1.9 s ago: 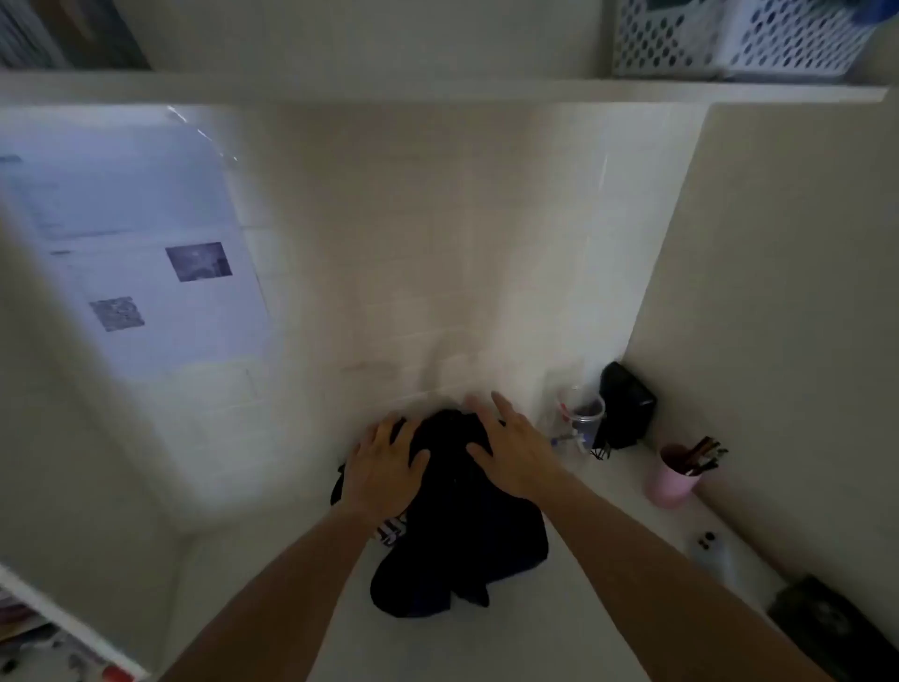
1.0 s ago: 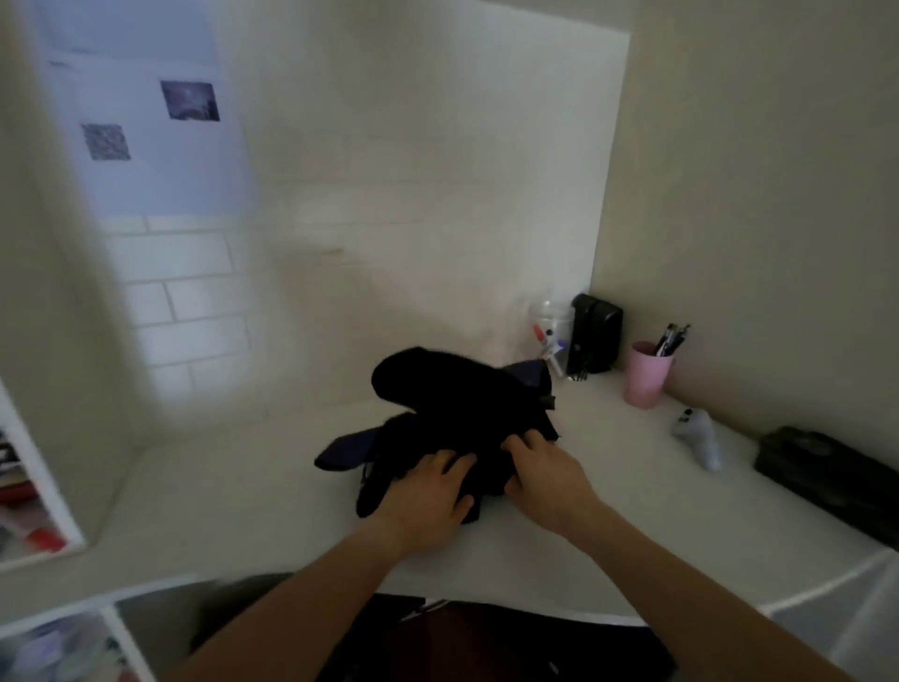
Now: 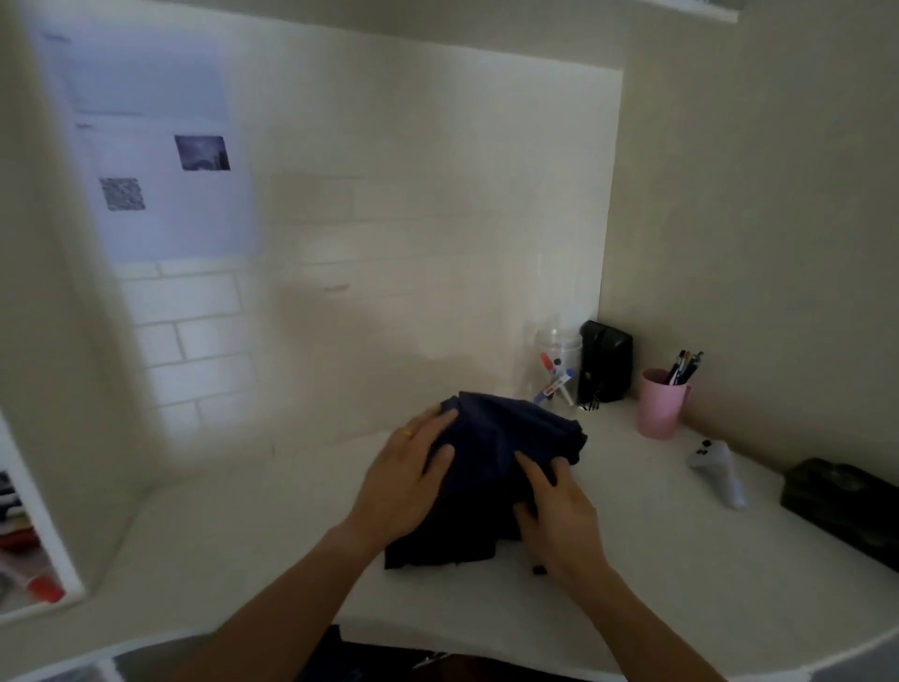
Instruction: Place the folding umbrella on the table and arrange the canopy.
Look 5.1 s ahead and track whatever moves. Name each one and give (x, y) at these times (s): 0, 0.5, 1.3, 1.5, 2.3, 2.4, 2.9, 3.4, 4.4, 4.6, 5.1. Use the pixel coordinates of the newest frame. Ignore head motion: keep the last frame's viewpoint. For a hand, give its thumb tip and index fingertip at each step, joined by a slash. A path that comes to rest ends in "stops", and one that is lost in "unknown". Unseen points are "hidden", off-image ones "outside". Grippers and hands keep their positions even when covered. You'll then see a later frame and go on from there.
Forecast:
navy blue folding umbrella: (485, 475) (571, 203) (611, 178) (620, 182) (468, 511) (465, 502) (448, 515) (467, 493) (411, 471) (363, 374) (329, 399)
left hand: (447, 445)/(452, 410) (397, 248)/(387, 198) (379, 212)/(377, 196) (379, 212)/(414, 240) (370, 456)/(364, 479) (372, 464)/(366, 485) (400, 436)/(410, 442) (520, 537)/(451, 517) (348, 412)/(338, 425) (307, 346)/(292, 343) (280, 350)/(270, 347)
right hand: (520, 503)/(521, 452) (579, 312)/(585, 302) (612, 298)/(572, 291) (618, 305)/(576, 292) (505, 525)/(505, 531) (513, 525)/(536, 538) (396, 455)/(401, 430) (523, 434)/(530, 452) (465, 333)/(471, 343) (447, 278)/(443, 280) (425, 265)/(418, 252)

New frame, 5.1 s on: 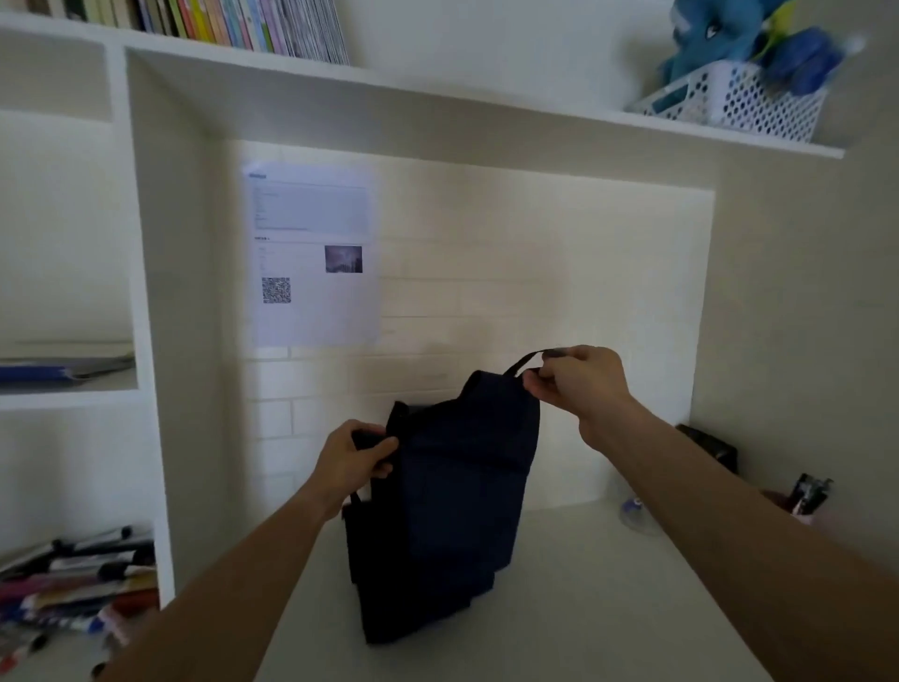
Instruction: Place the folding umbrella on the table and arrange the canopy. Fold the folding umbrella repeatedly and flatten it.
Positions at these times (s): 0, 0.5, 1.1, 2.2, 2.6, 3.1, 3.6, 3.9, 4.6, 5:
navy blue folding umbrella: (442, 499) (460, 524) (473, 593) (460, 594) (462, 613) (467, 605) (474, 615) (472, 619) (468, 609) (467, 605)
left hand: (395, 441)/(384, 437) (413, 536)/(406, 521) outside outside/(482, 661) (437, 635)/(440, 626) (437, 521)/(419, 512) (448, 548)/(438, 557) (445, 658)/outside outside/(496, 669) outside/(481, 676)
right hand: (549, 377)/(542, 363) (535, 570)/(551, 565) outside outside/(489, 665) (514, 627)/(509, 604) (499, 529)/(504, 498) (522, 573)/(517, 559) (536, 673)/(528, 656) outside outside/(493, 659)

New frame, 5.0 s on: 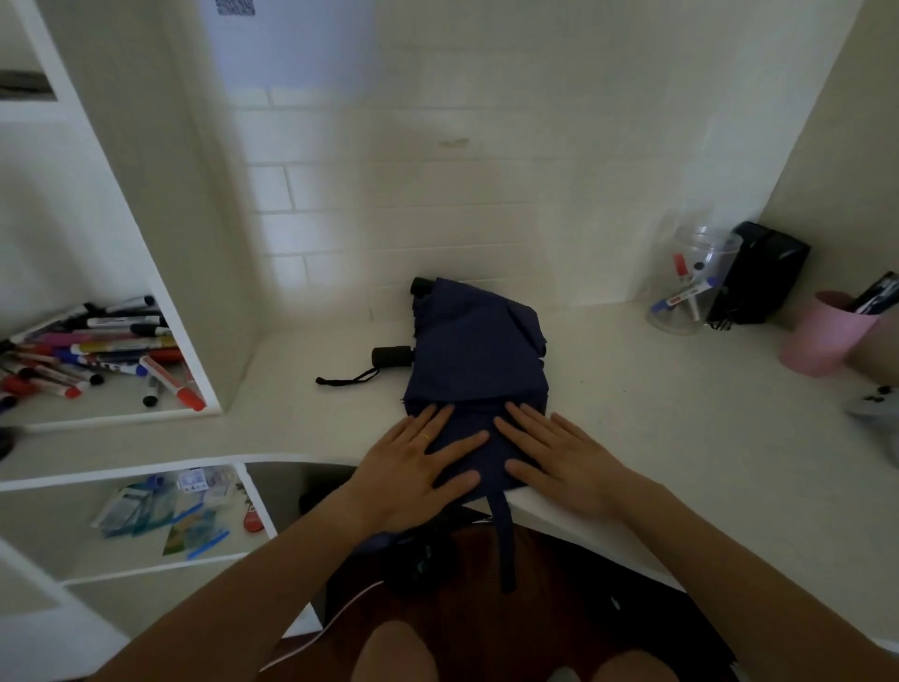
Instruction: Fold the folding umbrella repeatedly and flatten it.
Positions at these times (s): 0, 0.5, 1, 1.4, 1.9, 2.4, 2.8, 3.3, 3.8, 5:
left hand: (472, 474)/(484, 427) (466, 480)/(475, 426) (442, 389)/(427, 384) (441, 348)/(449, 353) (434, 355)/(446, 350) (447, 429)/(414, 396) (459, 465)/(453, 435) (480, 477)/(492, 438) (473, 456)/(490, 419) (449, 404)/(418, 355)
right hand: (509, 464)/(497, 417) (488, 304)/(505, 282) (508, 358)/(505, 346) (526, 399)/(527, 364) (531, 372)/(544, 361) (535, 436)/(537, 427) (533, 468)/(530, 448) (493, 444)/(483, 406) (526, 347)/(538, 330) (536, 402)/(531, 376)

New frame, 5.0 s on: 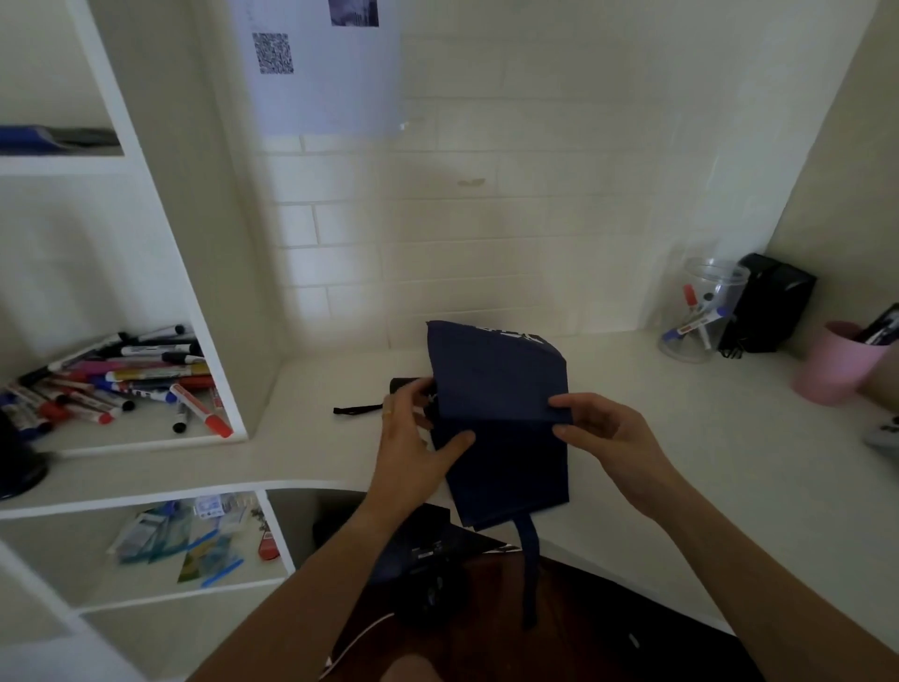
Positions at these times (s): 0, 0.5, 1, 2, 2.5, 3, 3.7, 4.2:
left hand: (471, 433)/(440, 384) (471, 415)/(472, 404) (467, 468)/(459, 508) (498, 492)/(502, 453) (491, 485)/(497, 442) (489, 482)/(496, 441) (459, 403)/(429, 406) (455, 434)/(451, 406)
right hand: (556, 431)/(551, 405) (558, 437)/(554, 413) (574, 482)/(571, 478) (531, 494)/(520, 444) (540, 347)/(556, 341) (550, 383)/(545, 356) (561, 434)/(555, 427) (550, 445)/(565, 416)

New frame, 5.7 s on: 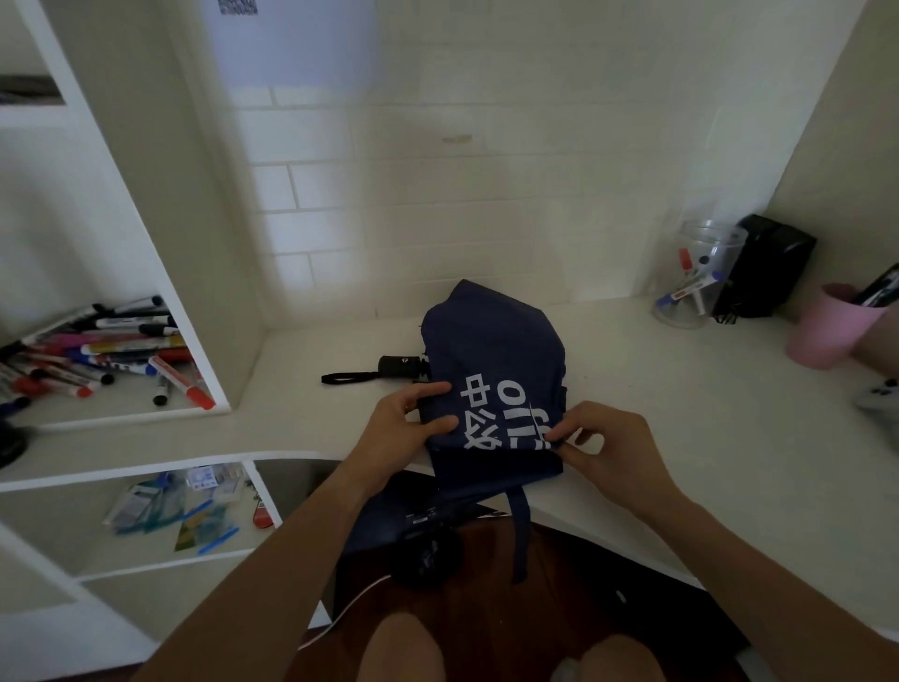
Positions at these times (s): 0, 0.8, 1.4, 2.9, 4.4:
left hand: (455, 416)/(451, 384) (463, 445)/(462, 394) (464, 454)/(462, 394) (472, 446)/(483, 402) (459, 404)/(432, 386)
right hand: (554, 451)/(549, 438) (562, 467)/(554, 466) (496, 460)/(489, 405) (530, 297)/(538, 280) (552, 460)/(546, 449)

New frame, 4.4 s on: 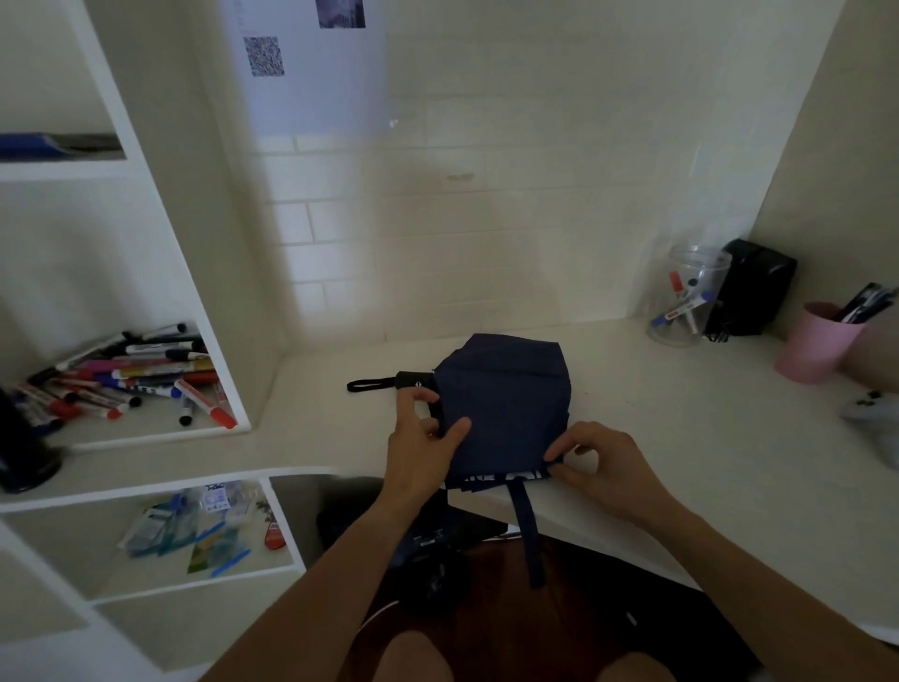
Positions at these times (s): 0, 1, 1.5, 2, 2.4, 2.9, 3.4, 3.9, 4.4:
left hand: (467, 418)/(442, 402) (465, 449)/(445, 422) (478, 477)/(486, 430) (479, 476)/(484, 429) (479, 476)/(474, 433) (474, 433)/(443, 406) (469, 452)/(466, 430) (458, 465)/(449, 434) (453, 465)/(444, 430)
right hand: (556, 470)/(549, 460) (512, 465)/(498, 421) (542, 376)/(550, 357) (531, 323)/(537, 303) (546, 458)/(540, 449) (549, 494)/(544, 479) (563, 457)/(560, 447) (551, 479)/(550, 465) (496, 448)/(492, 416)

